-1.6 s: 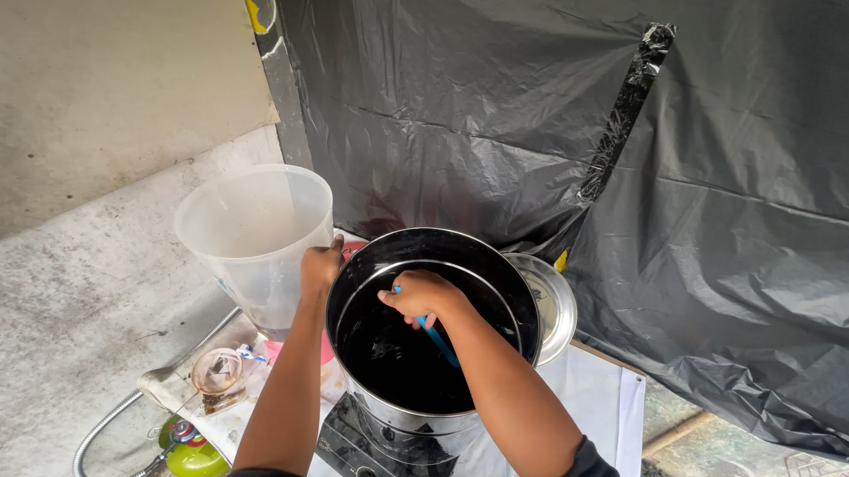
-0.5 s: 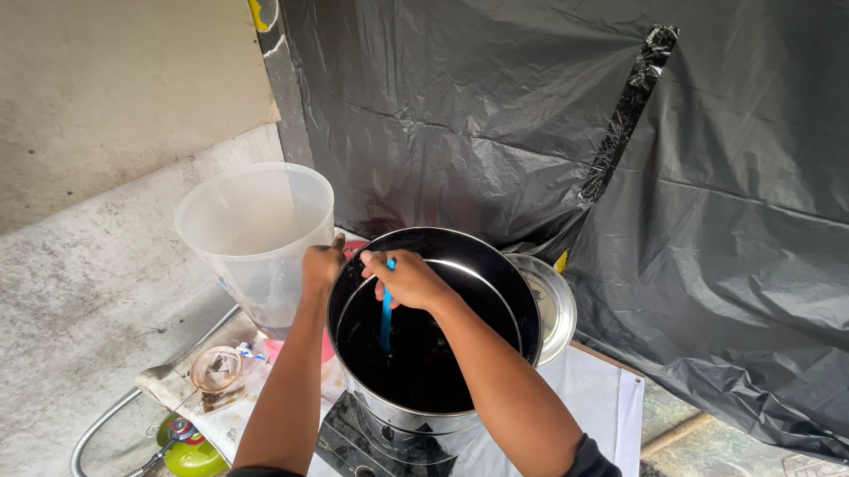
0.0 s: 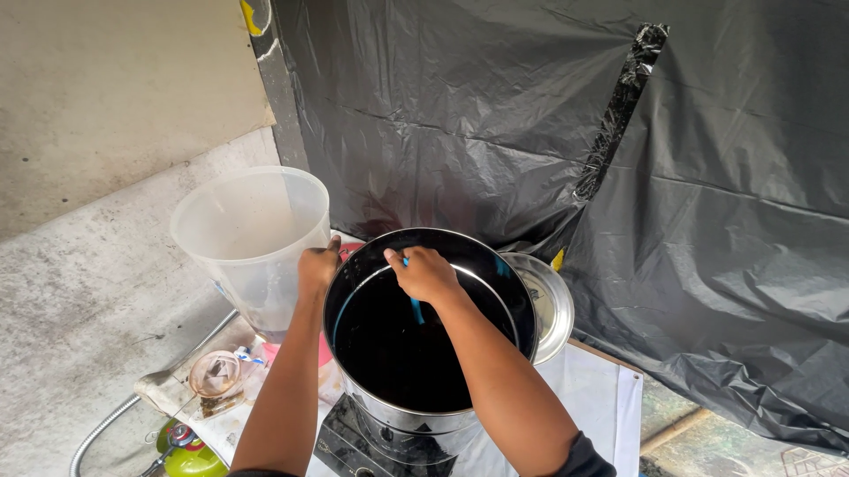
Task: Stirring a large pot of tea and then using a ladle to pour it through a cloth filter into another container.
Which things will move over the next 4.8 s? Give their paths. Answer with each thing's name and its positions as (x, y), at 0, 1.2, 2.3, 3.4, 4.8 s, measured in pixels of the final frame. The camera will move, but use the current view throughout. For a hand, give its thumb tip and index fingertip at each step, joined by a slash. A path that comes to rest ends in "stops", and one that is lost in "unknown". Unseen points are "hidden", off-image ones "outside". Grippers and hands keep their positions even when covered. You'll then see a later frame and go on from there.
blue plastic ladle: (414, 302) (400, 345) (416, 305) (409, 343) (406, 261)
right hand: (389, 250)/(402, 267) (361, 279)/(368, 302) (390, 243)/(403, 262) (365, 247)/(381, 299) (389, 239)/(400, 254)

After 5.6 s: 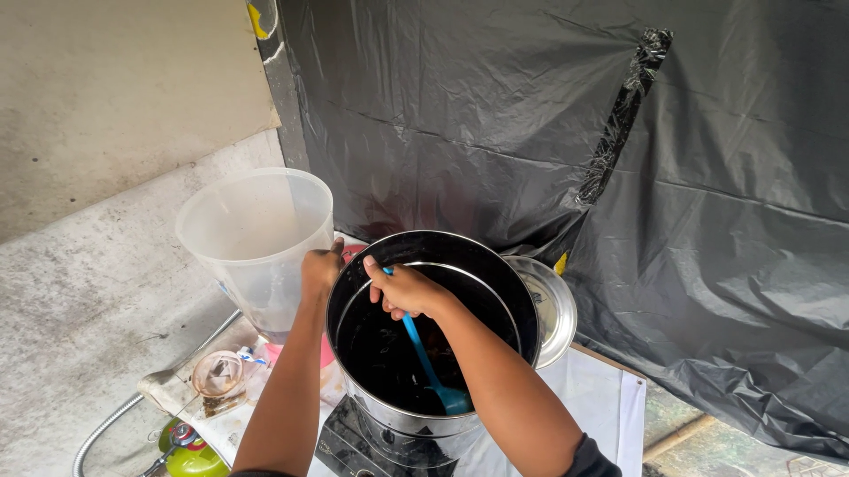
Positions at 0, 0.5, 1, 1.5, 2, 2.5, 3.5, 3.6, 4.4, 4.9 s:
blue plastic ladle: (418, 344) (391, 334) (398, 306) (403, 267) (438, 338) (404, 345) (422, 313) (430, 316) (421, 349) (392, 334)
right hand: (368, 257)/(377, 302) (376, 241)/(371, 283) (388, 231)/(383, 270) (385, 246)/(399, 263) (378, 261)/(391, 294) (369, 251)/(367, 295) (389, 246)/(402, 264) (392, 249)/(406, 263) (373, 266)/(383, 302) (383, 234)/(361, 260)

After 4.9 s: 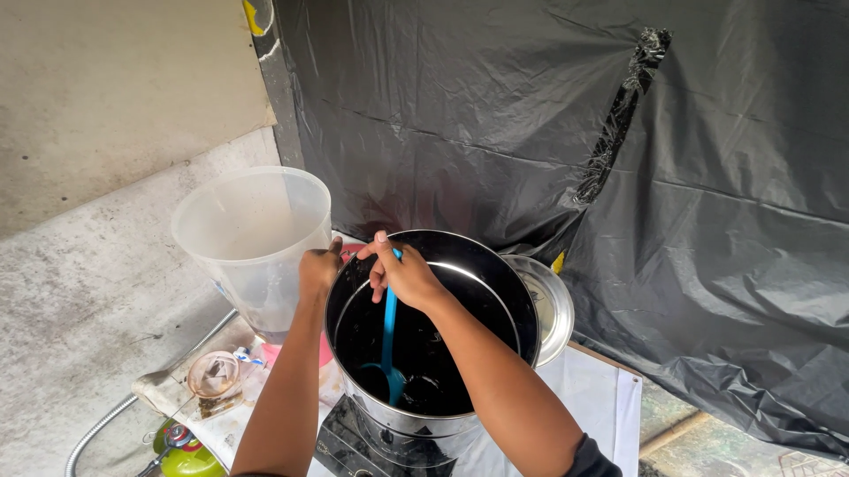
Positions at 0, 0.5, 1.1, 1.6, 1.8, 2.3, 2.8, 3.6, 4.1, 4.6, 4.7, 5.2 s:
blue plastic ladle: (389, 331) (397, 300) (408, 259) (430, 336) (421, 345) (391, 334) (393, 303) (408, 253) (435, 332) (401, 338) (397, 335) (392, 308)
right hand: (380, 232)/(358, 258) (384, 227)/(383, 250) (399, 248)/(402, 264) (368, 271)/(381, 292) (369, 272)/(375, 297) (375, 239)/(361, 281) (393, 221)/(380, 259) (395, 235)/(407, 251) (381, 249)/(396, 263) (382, 243)/(376, 282) (385, 238)/(375, 278) (396, 223)/(388, 255)

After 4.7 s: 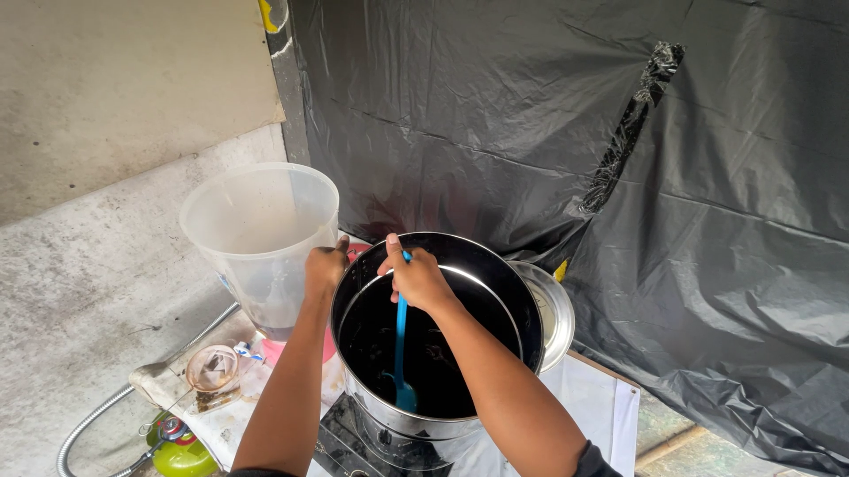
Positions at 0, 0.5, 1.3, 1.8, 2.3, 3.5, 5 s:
blue plastic ladle: (401, 334) (397, 307) (424, 294) (408, 263) (424, 338) (404, 301) (396, 330)
right hand: (393, 237)/(381, 276) (404, 223)/(395, 254) (396, 242)/(407, 255) (396, 250)/(408, 261) (388, 250)/(400, 263) (397, 224)/(391, 266) (366, 241)/(374, 275)

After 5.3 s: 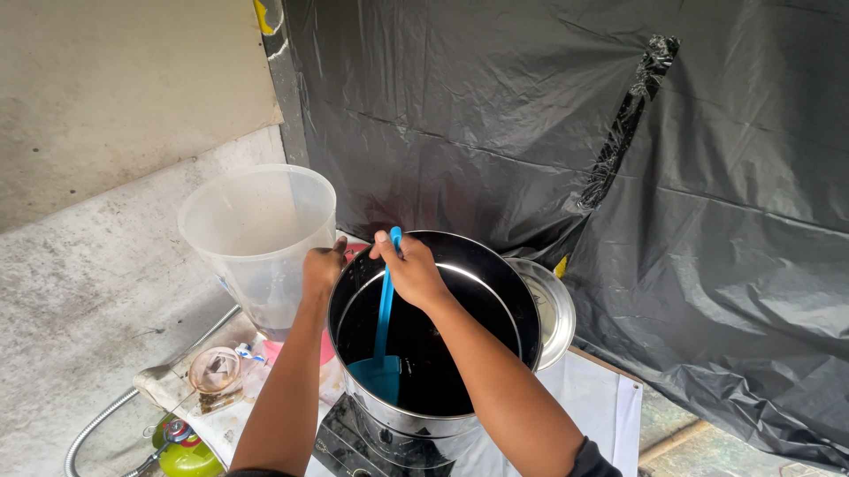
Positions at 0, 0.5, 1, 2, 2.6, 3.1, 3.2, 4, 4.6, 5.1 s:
blue plastic ladle: (383, 318) (391, 302) (414, 294) (436, 325) (406, 341) (389, 323) (390, 312) (431, 291) (441, 330) (397, 346)
right hand: (378, 235)/(372, 260) (381, 241)/(383, 271) (399, 240)/(418, 246) (392, 274)/(409, 277) (367, 284)/(372, 299) (374, 258)/(375, 271) (379, 251)/(383, 268) (411, 241)/(431, 239) (403, 269)/(418, 270) (367, 286)/(373, 299)

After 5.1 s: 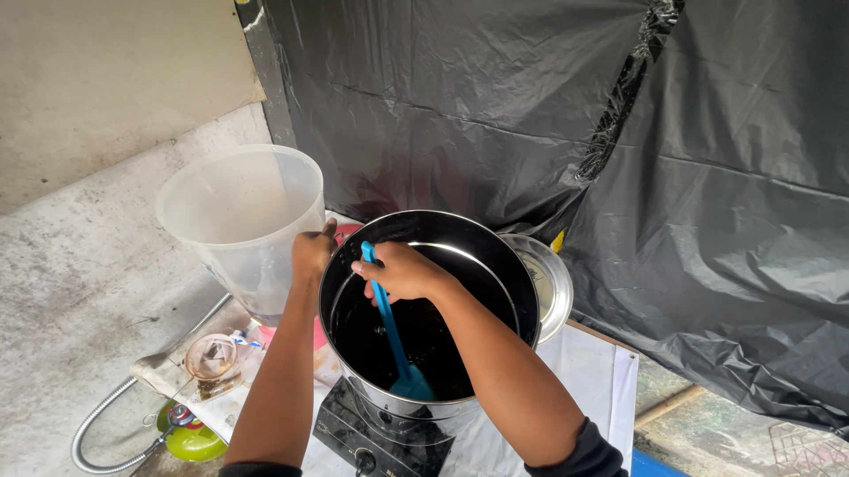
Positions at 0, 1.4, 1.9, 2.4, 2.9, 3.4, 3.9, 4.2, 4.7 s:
blue plastic ladle: (390, 325) (433, 271) (433, 309) (385, 310) (382, 282) (416, 277) (431, 295) (423, 314) (384, 307)
right hand: (356, 266)/(364, 279) (405, 224)/(421, 226) (393, 243)/(406, 246) (362, 244)/(361, 254) (372, 222)/(370, 228) (388, 224)/(403, 228) (389, 244)/(401, 239) (384, 254)/(391, 266) (364, 252)/(362, 261)

